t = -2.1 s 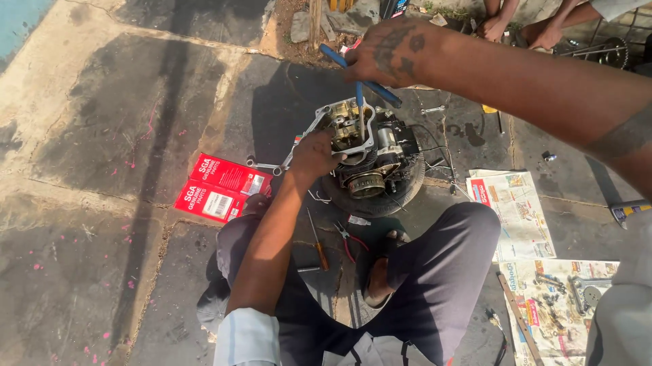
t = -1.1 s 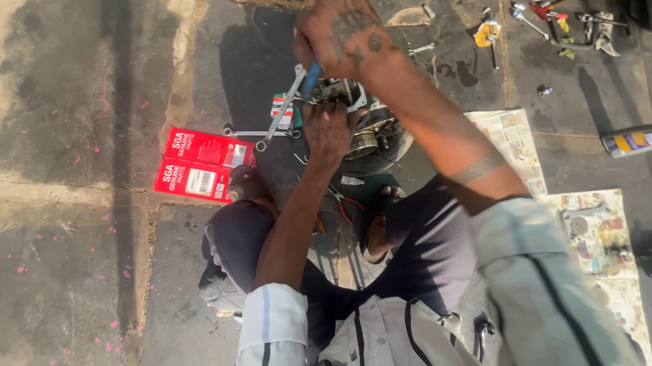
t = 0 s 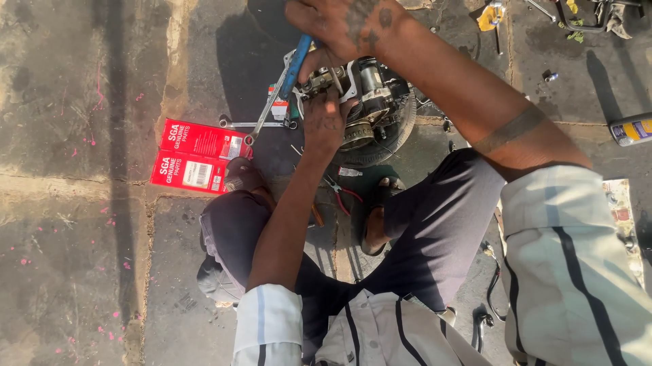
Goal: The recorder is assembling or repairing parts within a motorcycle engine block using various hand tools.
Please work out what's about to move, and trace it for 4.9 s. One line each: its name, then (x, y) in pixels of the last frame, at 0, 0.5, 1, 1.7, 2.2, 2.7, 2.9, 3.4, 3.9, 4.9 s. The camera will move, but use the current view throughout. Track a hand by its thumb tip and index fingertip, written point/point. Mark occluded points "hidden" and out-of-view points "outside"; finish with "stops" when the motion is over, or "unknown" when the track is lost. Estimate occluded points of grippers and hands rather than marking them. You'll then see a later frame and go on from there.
blue T-handle socket wrench: (308, 49) (309, 42) (313, 59) (330, 52) (317, 46) (313, 46) (318, 51) (317, 56) (313, 35) hidden
left hand: (356, 100)/(338, 90) (341, 88)/(311, 71) (234, 14)/(255, 44) outside/(264, 25) outside outside/(228, 7) outside outside (354, 70)/(287, 34) (315, 59)/(303, 45)
right hand: (304, 72)/(310, 16) (277, 61)/outside (322, 77)/(319, 71) (320, 60)/(313, 66) (307, 46)/(306, 46) (317, 71)/(299, 65) (326, 74)/(304, 65) (297, 41)/(285, 22) (327, 44)/(286, 15) (294, 26)/(292, 26)

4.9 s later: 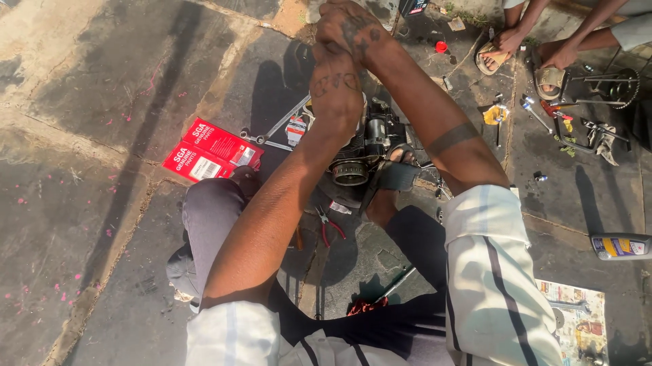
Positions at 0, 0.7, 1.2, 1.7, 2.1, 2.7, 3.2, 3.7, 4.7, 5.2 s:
blue T-handle socket wrench: hidden hidden (332, 38) (326, 13) (315, 29) (316, 33) (327, 37) (316, 42) (294, 40) (302, 34)
left hand: (345, 71)/(339, 57) (333, 63)/(339, 46) (338, 74)/(337, 29) (313, 20)/(326, 12) (313, 54)/(310, 25) (311, 68)/(297, 43) (332, 95)/(318, 44) (308, 36)/(272, 27) (360, 85)/(301, 42) (316, 72)/(296, 29)

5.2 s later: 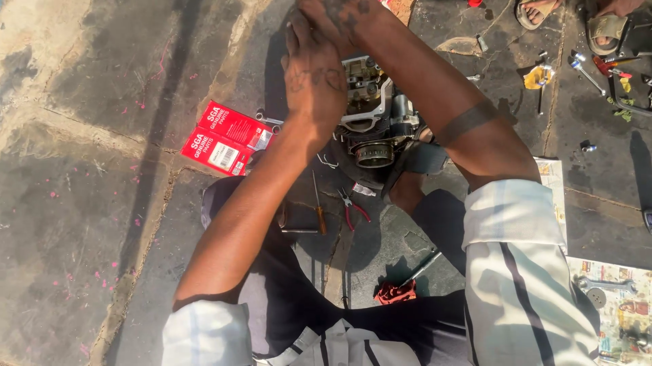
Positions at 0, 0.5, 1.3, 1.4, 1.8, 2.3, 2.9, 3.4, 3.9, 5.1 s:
blue T-handle socket wrench: (317, 54) (320, 43) (322, 37) (318, 43) (293, 42) (315, 28) (327, 56) (347, 232) (322, 263) (322, 263)
long silver ring spanner: (295, 102) (295, 102) (295, 102) (295, 102) (295, 102) (295, 102) (295, 102) (317, 94) (337, 87) (368, 90)
left hand: (328, 71)/(302, 24) (295, 65)/(299, 48) (340, 58)/(302, 43) (333, 57)/(303, 41) (345, 55)/(308, 18) outside outside/(316, 6) (342, 83)/(343, 68) (338, 36)/(330, 32) (354, 80)/(360, 66)

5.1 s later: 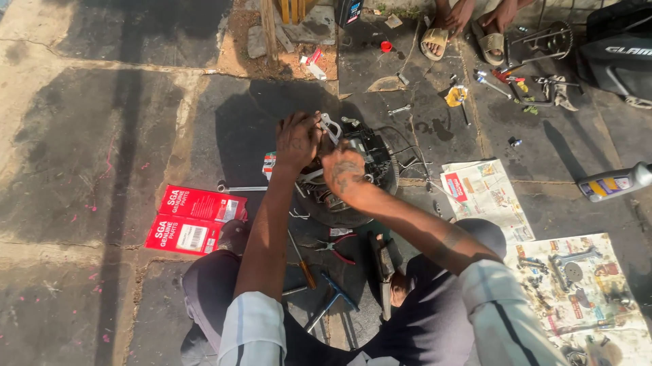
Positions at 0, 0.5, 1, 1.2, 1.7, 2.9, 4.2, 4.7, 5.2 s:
long silver ring spanner: (332, 134) (332, 125) (331, 74) (338, 82) (347, 97) (364, 104) (352, 109) (305, 100) (258, 91)
left hand: (316, 128)/(318, 116) (312, 119)/(312, 112) (313, 124)/(309, 122) (317, 125)/(310, 128) (316, 128)/(311, 126) (314, 127)/(312, 120) (317, 124)/(312, 124) (315, 125)/(306, 130) (319, 126)/(311, 131)
right hand: (343, 150)/(339, 121) (340, 125)/(337, 120) (330, 88)/(320, 85) (327, 107)/(316, 107) (338, 108)/(323, 109) (328, 119)/(322, 114) (349, 101)/(362, 76) (340, 126)/(336, 123) (334, 112)/(332, 108)

